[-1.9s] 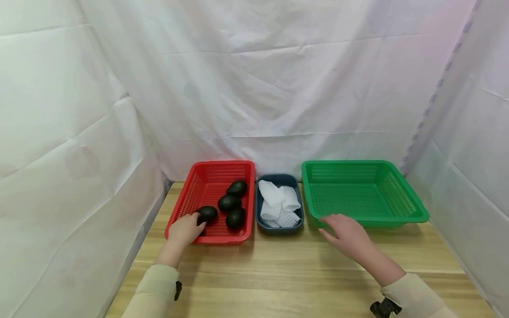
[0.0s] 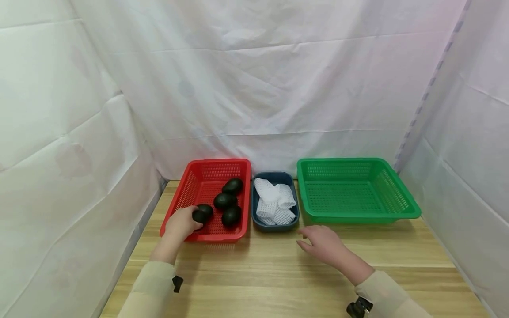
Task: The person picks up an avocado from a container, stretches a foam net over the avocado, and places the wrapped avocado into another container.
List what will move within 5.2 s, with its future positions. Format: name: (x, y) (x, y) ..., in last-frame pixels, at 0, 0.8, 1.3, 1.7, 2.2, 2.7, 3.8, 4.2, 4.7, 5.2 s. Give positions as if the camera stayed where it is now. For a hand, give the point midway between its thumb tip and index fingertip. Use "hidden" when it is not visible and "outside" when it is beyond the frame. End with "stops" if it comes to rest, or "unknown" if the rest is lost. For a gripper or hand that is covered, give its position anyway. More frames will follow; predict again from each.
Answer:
dark green avocado: (200, 216) (220, 212) (240, 217) (253, 221) (266, 230) (274, 236) (275, 242) stops
left hand: (199, 219) (223, 212) (241, 216) (256, 223) (269, 231) (277, 237) (273, 247) (269, 245) stops
right hand: (299, 241) (289, 239) (283, 235) (276, 232) (270, 232) (275, 233) (287, 239) stops

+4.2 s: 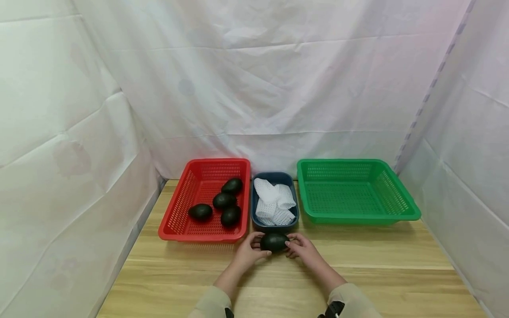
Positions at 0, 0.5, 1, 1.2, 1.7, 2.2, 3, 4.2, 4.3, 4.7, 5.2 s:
left hand: (268, 246) (266, 245) (265, 244) (264, 244) (261, 242) (260, 242) (261, 247) (268, 228) stops
right hand: (287, 242) (289, 242) (289, 242) (290, 242) (290, 244) (291, 242) (291, 239) (283, 221) (281, 220) (277, 216) (279, 212)

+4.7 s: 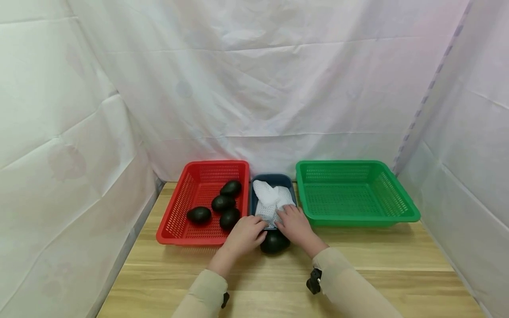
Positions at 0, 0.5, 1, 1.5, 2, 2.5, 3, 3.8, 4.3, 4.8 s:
white foam net sleeve: (283, 198) (285, 198) (286, 201) (292, 205) (297, 198) (288, 207) (284, 214) (280, 221) stops
right hand: (277, 219) (279, 214) (286, 206) (303, 195) (311, 192) (308, 202) (305, 205) (301, 212) (300, 213) (302, 217)

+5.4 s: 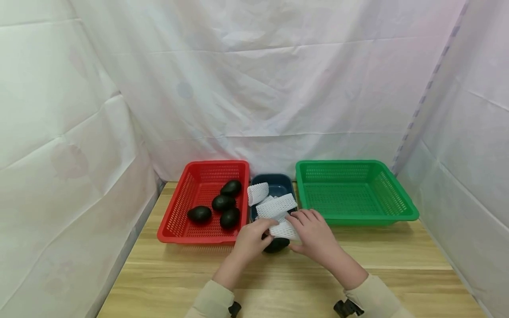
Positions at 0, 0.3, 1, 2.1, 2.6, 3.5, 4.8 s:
dark green avocado: (276, 244) (276, 244) (276, 240) (279, 242) (280, 243) (278, 234) (279, 236)
white foam net sleeve: (286, 229) (289, 230) (298, 235) (310, 241) (313, 238) (316, 237) (301, 234)
left hand: (275, 230) (278, 232) (277, 242) (277, 245) (280, 246) (272, 234) (275, 235)
right hand: (289, 234) (292, 233) (303, 236) (315, 243) (317, 241) (322, 240) (304, 235)

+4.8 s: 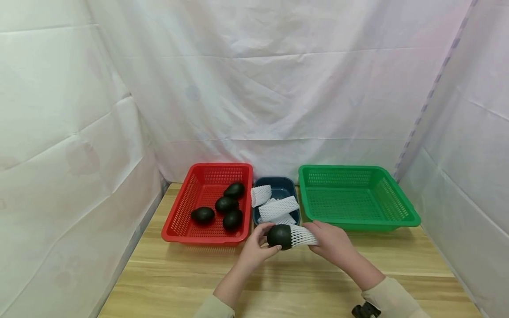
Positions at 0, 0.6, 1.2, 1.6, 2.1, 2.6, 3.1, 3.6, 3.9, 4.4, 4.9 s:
white foam net sleeve: (303, 236) (297, 235) (296, 234) (297, 238) (296, 238) (293, 239) (291, 239) (290, 239) (291, 238) (289, 235) (283, 228)
left hand: (277, 236) (278, 236) (279, 236) (279, 238) (281, 238) (280, 236) (280, 236) (282, 237) (277, 232) (283, 241) (272, 227)
right hand: (306, 237) (299, 236) (296, 235) (296, 238) (289, 238) (286, 239) (284, 240) (282, 240) (284, 239) (285, 235) (287, 233)

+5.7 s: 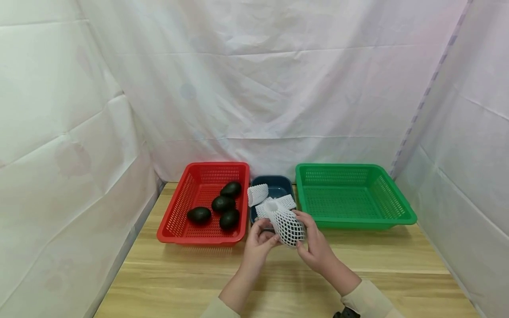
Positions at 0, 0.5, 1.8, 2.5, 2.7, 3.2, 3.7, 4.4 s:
dark green avocado: (291, 231) (290, 232) (334, 215) (323, 192) (322, 190) (321, 190) (318, 190) (314, 194)
white foam net sleeve: (288, 227) (287, 228) (333, 209) (323, 187) (322, 186) (319, 186) (316, 186) (313, 190)
left hand: (275, 228) (279, 230) (323, 221) (330, 224) stops
right hand: (298, 231) (297, 229) (340, 215) (330, 188) (327, 186) (323, 186) (319, 184) (316, 189)

